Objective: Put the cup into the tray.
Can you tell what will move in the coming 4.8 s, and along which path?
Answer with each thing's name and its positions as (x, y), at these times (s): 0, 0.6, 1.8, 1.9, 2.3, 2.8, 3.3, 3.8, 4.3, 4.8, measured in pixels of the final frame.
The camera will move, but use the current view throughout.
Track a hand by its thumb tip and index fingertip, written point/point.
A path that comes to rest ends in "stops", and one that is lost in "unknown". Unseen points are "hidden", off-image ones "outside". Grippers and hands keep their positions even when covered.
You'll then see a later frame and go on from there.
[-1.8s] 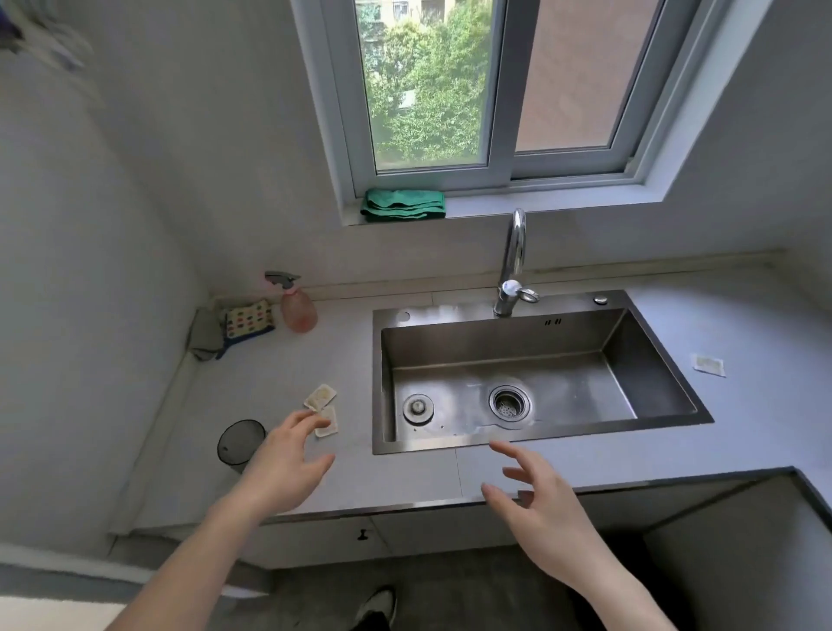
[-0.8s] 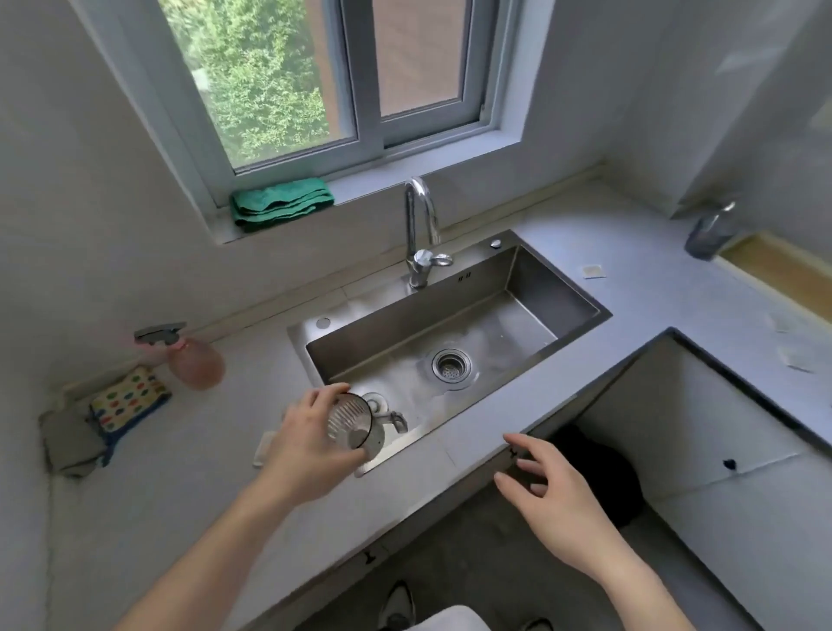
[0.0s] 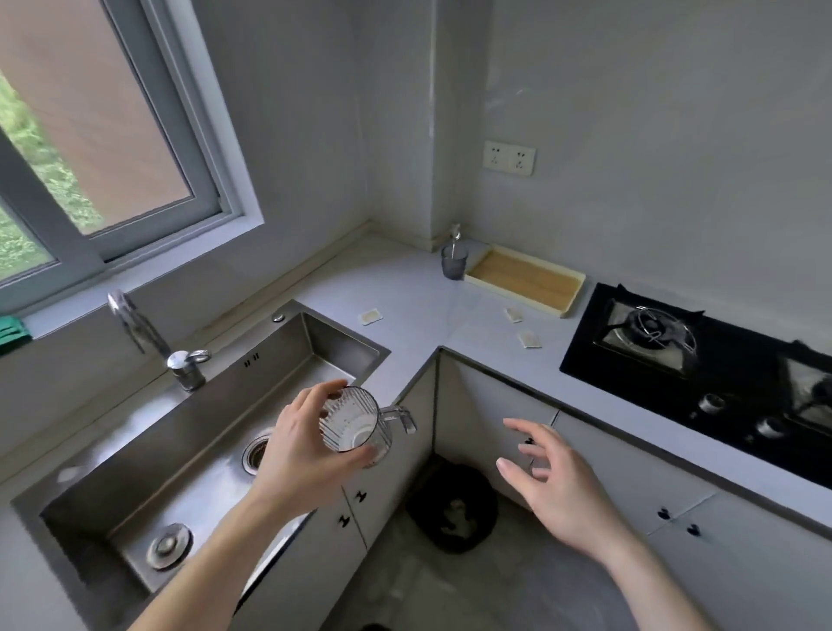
gray ribbed glass mug: (355, 423) (436, 336) (496, 319) (480, 316) stops
left hand: (374, 447)/(350, 384) (449, 338)/(439, 300) (519, 310)/(515, 277) (547, 314)/(550, 283) (733, 381)/(758, 349) outside outside outside outside outside
right hand: (501, 461)/(502, 423) (536, 367)/(544, 344) (608, 347)/(626, 336) (626, 358)/(647, 345) (800, 446)/(824, 427) outside outside outside outside outside

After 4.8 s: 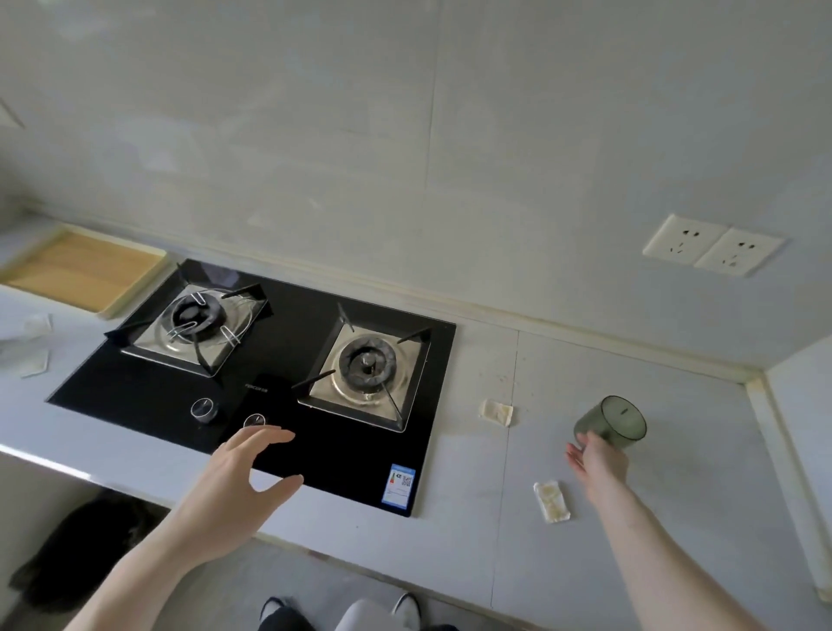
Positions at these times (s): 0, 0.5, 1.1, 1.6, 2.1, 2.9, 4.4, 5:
gray ribbed glass mug: (6, 351) (6, 351) (6, 351) (6, 351) (6, 351) (6, 351) outside outside
green ribbed glass mug: (611, 425) (411, 388) (27, 493) outside outside outside (71, 273) (71, 271)
left hand: (298, 476)/(294, 432) (235, 460)/(234, 420) outside outside outside outside outside outside
right hand: (588, 438)/(580, 439) (405, 419)/(389, 436) (16, 523)/outside outside outside outside (40, 300)/(64, 293) (20, 286)/(56, 278)

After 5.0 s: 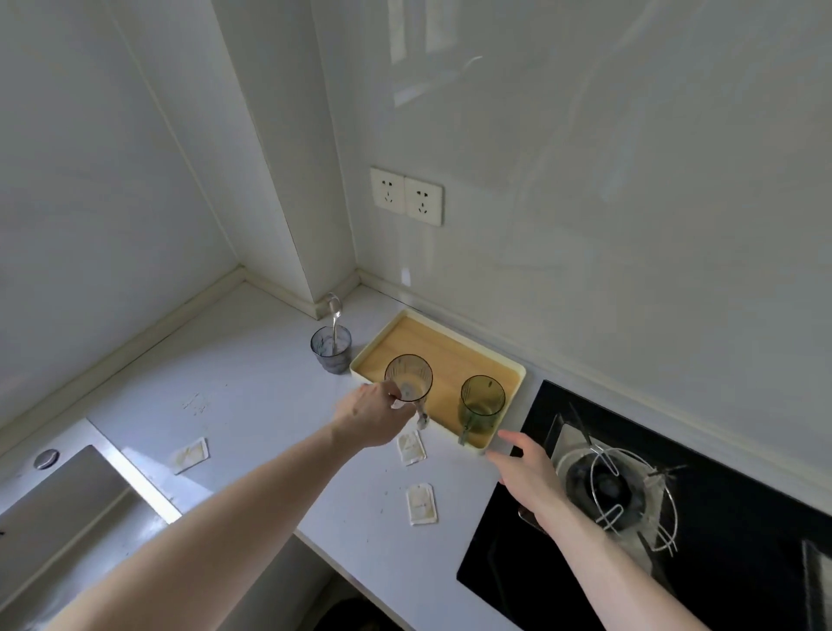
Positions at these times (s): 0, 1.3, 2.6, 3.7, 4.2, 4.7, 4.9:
gray ribbed glass mug: (408, 383) (440, 378) stops
gray glass cup with spoon: (331, 349) (331, 349) (332, 347) (378, 333) (396, 353) (395, 359) (393, 360)
left hand: (412, 400)/(402, 397) (410, 389)/(429, 378) (327, 358)/(323, 359) (379, 338)/(372, 337) (393, 360)/(391, 358) (396, 372)/(384, 371) (396, 373)/(386, 372)
right hand: (483, 446)/(496, 428) (483, 423)/(491, 403) (453, 396)/(458, 374) (462, 409)/(469, 387) (460, 414)/(466, 393) (458, 421)/(465, 403) (455, 420)/(465, 401)

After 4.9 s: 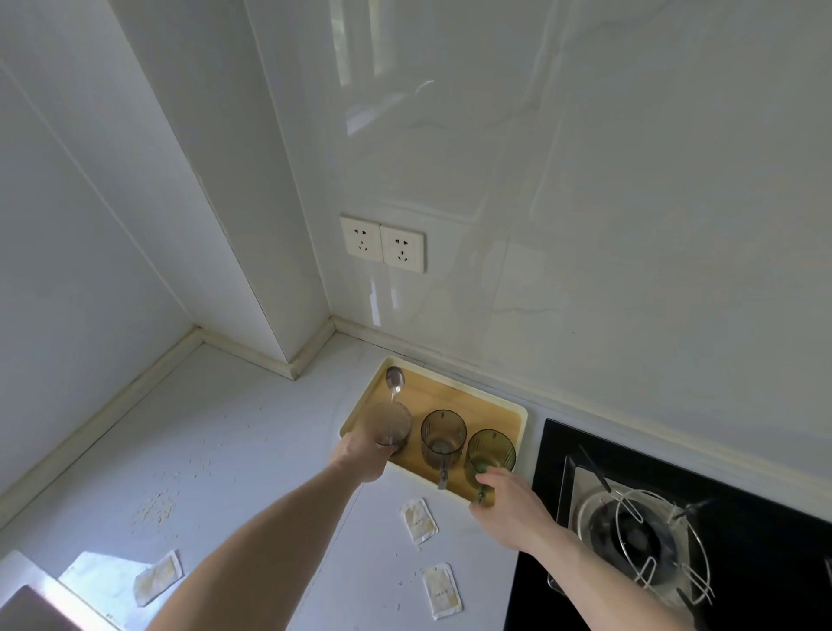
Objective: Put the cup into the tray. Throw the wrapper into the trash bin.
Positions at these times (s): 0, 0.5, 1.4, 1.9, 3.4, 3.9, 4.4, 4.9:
left hand: (394, 442)/(381, 440) (379, 457)/(381, 431) outside/(314, 602) outside unknown
right hand: (470, 496)/(476, 467) (468, 504)/(477, 469) (408, 608)/(399, 568) outside unknown

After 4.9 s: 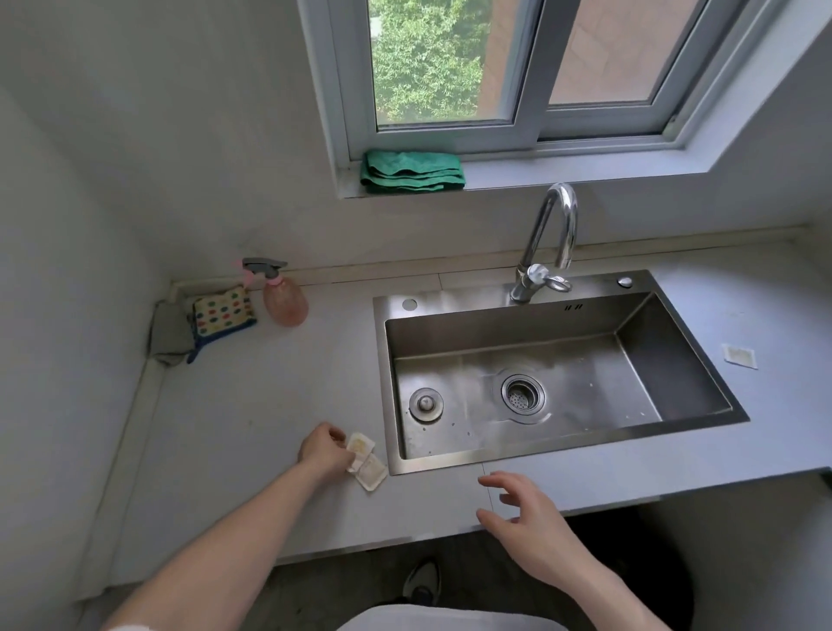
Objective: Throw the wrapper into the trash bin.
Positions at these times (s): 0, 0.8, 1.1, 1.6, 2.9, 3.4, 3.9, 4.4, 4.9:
small white wrapper packet: (359, 450) (312, 458) (341, 450) (532, 459) (815, 582) (828, 587) hidden hidden hidden
small white wrapper packet: (372, 472) (361, 476) (393, 472) (707, 563) hidden hidden hidden hidden hidden
small white wrapper packet: (740, 355) (740, 355) (740, 355) (740, 355) (740, 355) (740, 355) (740, 355) (740, 354) (775, 363)
left hand: (353, 458)/(344, 442) (302, 467)/(295, 457) (331, 455)/(324, 444) (528, 451)/(521, 443) (789, 564)/(800, 564) (795, 563)/(795, 552) (779, 389)/(787, 383) (753, 384)/(748, 371) (788, 387)/(780, 368)
right hand: (477, 508)/(477, 477) (382, 523)/(373, 489) (394, 520)/(395, 477) (664, 593)/(675, 562) outside outside outside outside outside

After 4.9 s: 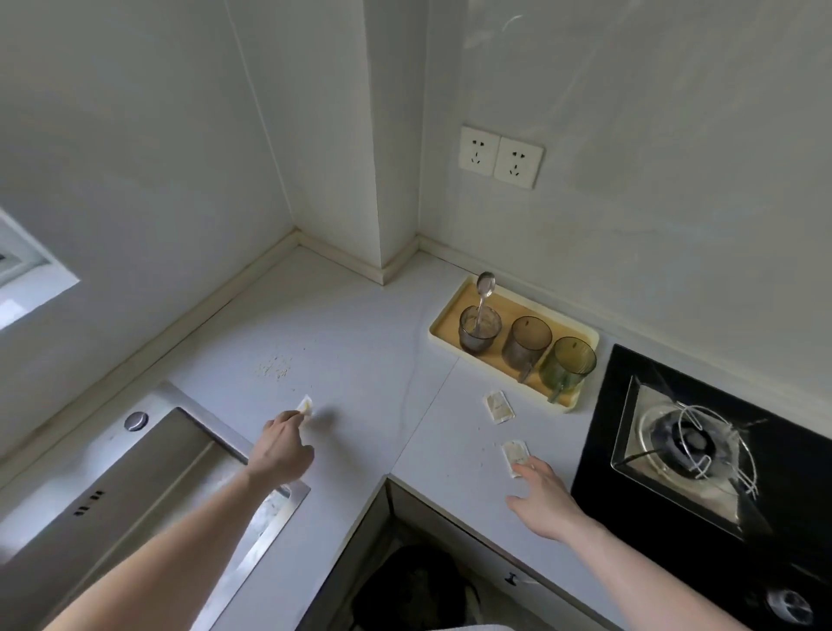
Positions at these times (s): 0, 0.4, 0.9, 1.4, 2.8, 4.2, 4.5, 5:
small white wrapper packet: (304, 407) (351, 444) (392, 464) (406, 476) outside hidden hidden hidden
small white wrapper packet: (516, 455) (516, 455) (513, 460) (514, 456) outside hidden hidden hidden
left hand: (299, 451)/(300, 420) (356, 512)/(355, 455) (401, 535)/(399, 476) (409, 554)/(416, 489) outside outside outside (396, 573)/(415, 526)
right hand: (508, 494)/(514, 463) (517, 496)/(516, 461) (530, 501)/(524, 460) (525, 499)/(516, 461) outside outside outside/(483, 621) (510, 488)/(507, 446)

